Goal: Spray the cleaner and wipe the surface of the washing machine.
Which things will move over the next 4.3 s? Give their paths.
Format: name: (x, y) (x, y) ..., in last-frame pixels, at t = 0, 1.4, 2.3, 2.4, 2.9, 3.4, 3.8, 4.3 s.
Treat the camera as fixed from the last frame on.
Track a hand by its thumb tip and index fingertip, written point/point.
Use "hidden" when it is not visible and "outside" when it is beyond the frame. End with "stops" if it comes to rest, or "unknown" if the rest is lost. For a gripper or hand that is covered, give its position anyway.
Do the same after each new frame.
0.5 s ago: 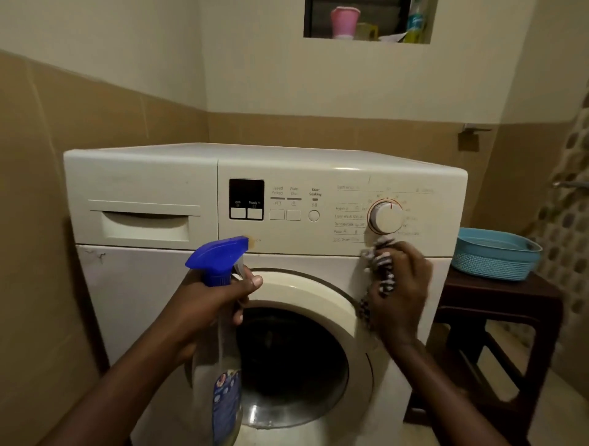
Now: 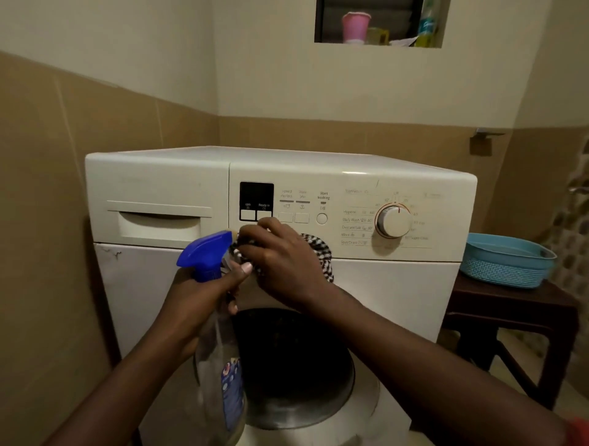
clear spray bottle with blue trigger head: (217, 340) (243, 289) outside outside outside outside (536, 48) (525, 127)
black and white checkered cloth: (313, 255) (361, 181) outside outside outside outside outside (583, 125)
left hand: (247, 266)/(239, 264) (282, 217)/(275, 216) outside outside outside outside (564, 2)/(534, 21) (547, 102)/(521, 121)
right hand: (255, 257)/(241, 251) (369, 145)/(366, 138) outside outside outside outside outside outside

